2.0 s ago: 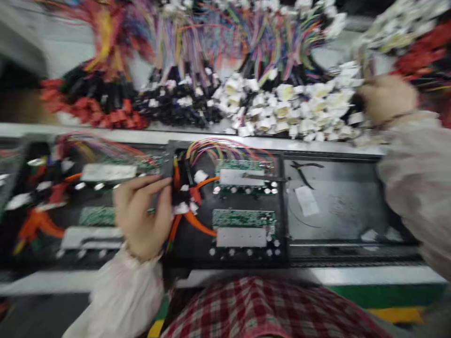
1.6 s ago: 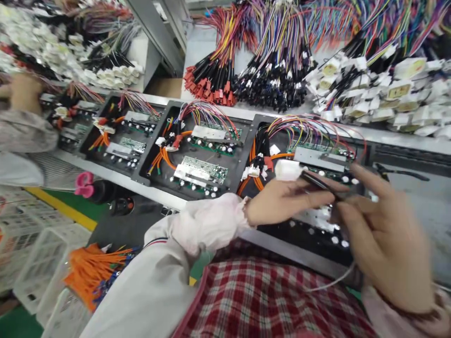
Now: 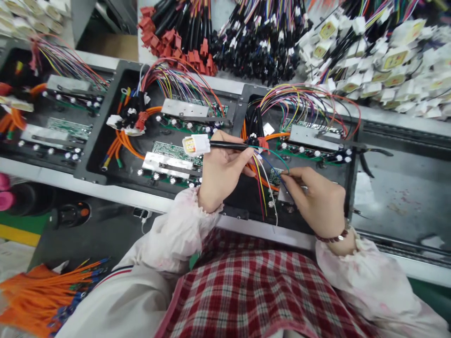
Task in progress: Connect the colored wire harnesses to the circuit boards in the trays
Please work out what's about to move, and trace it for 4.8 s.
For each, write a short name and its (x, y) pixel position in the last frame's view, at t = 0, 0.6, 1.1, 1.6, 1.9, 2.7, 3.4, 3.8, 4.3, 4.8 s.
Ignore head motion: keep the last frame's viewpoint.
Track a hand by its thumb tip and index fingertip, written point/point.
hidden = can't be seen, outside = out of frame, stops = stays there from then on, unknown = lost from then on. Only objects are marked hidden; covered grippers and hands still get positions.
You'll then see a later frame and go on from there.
right hand: (284, 179)/(282, 178) (285, 183)/(284, 180) (280, 175)/(280, 174) (280, 175)/(279, 175) (278, 181)/(281, 180) (319, 178)/(318, 177) (301, 176)/(302, 177) (301, 176)/(302, 177) (290, 186)/(288, 186) (280, 179)/(280, 179)

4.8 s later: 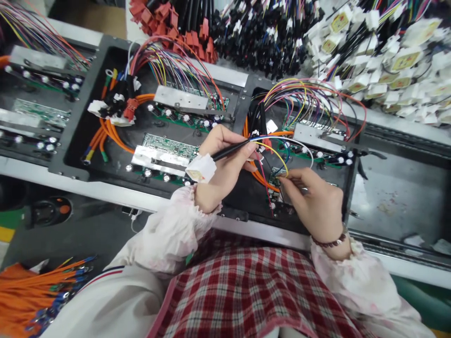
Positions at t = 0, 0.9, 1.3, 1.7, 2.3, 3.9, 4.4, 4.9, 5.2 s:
wire harness with single white and yellow connector: (240, 146) (248, 149) (247, 150) (249, 150) (250, 156) hidden (284, 156) stops
multicolored wire harness with several white connectors: hidden hidden hidden hidden hidden (312, 154) (282, 162) (271, 155) (268, 154)
left hand: (264, 142)/(245, 145) (265, 149)/(249, 148) (262, 149)/(246, 148) (258, 151)/(253, 151) (251, 155)/(253, 158) (370, 188)/(375, 161) (301, 185)/(288, 158) (289, 177)/(276, 155) (294, 176)/(276, 157)
right hand: (283, 180)/(282, 180) (282, 174)/(282, 172) (285, 184)/(287, 178) (282, 180)/(282, 178) (281, 181)/(281, 180) (395, 146)/(383, 89) (312, 230)/(298, 245) (301, 185)/(299, 191) (313, 188)/(312, 188)

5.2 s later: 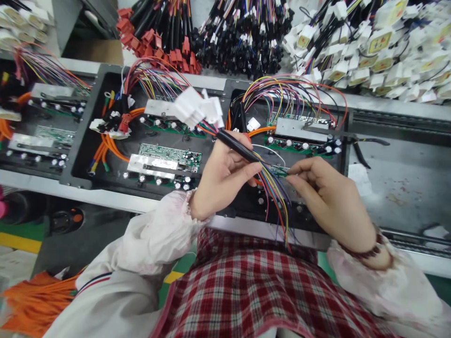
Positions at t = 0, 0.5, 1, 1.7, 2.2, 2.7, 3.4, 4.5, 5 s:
multicolored wire harness with several white connectors: (243, 150) (223, 147) (221, 146) (221, 149) (220, 147) (217, 147) (223, 153) stops
left hand: (266, 168)/(246, 151) (258, 152)/(230, 145) (259, 150)/(230, 146) (259, 151)/(229, 146) (257, 149)/(229, 144) (257, 146)/(227, 144) (258, 149)/(230, 149) (253, 150)/(228, 151) (254, 151)/(227, 152)
right hand: (292, 179)/(293, 180) (318, 195)/(320, 191) (328, 179)/(329, 175) (320, 179)/(322, 178) (320, 179)/(322, 180) (320, 179)/(325, 178) (326, 178)/(324, 175) (286, 170)/(284, 171) (282, 171)/(282, 173)

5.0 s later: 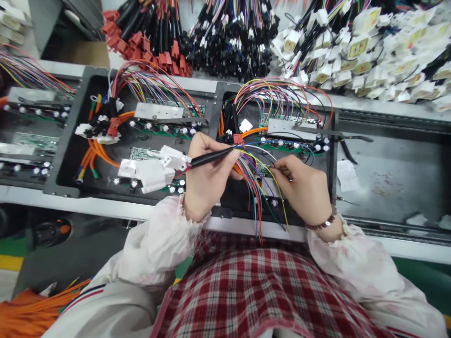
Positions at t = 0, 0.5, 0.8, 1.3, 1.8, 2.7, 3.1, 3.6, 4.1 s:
right hand: (275, 170)/(275, 172) (310, 187)/(310, 188) (313, 176)/(311, 174) (314, 177)/(314, 177) (296, 213)/(295, 215) (303, 173)/(305, 172) (305, 191)/(304, 193) (313, 174)/(315, 174) (313, 173)/(318, 172)

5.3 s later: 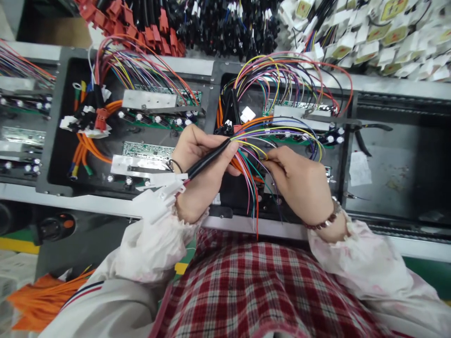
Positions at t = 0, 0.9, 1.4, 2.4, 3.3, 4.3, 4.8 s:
multicolored wire harness with several white connectors: (213, 155) (215, 152) (216, 153) (222, 152) (219, 149) (219, 149) (223, 151)
left hand: (245, 142)/(215, 150) (247, 139)/(219, 145) (244, 139)/(219, 145) (248, 139)/(222, 141) stops
right hand: (267, 162)/(266, 163) (299, 168)/(297, 167) (295, 173)/(299, 170) (310, 167)/(309, 166) (287, 180)/(290, 180) (280, 166)/(279, 166) (278, 164)/(275, 163)

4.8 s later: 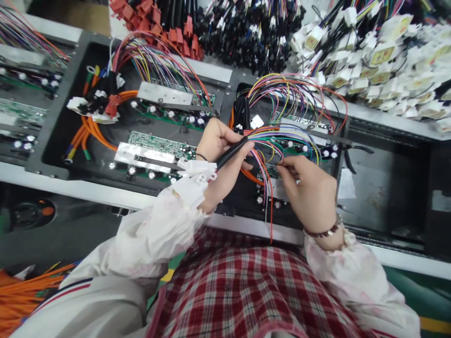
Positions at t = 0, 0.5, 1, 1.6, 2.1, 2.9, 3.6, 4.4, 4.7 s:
right hand: (281, 168)/(278, 167) (281, 168)/(278, 168) (281, 167)/(278, 167) (282, 166)/(279, 166) (281, 167)/(280, 166) (349, 194)/(346, 196) (337, 188)/(335, 188) (299, 174)/(298, 174) (295, 175)/(294, 174)

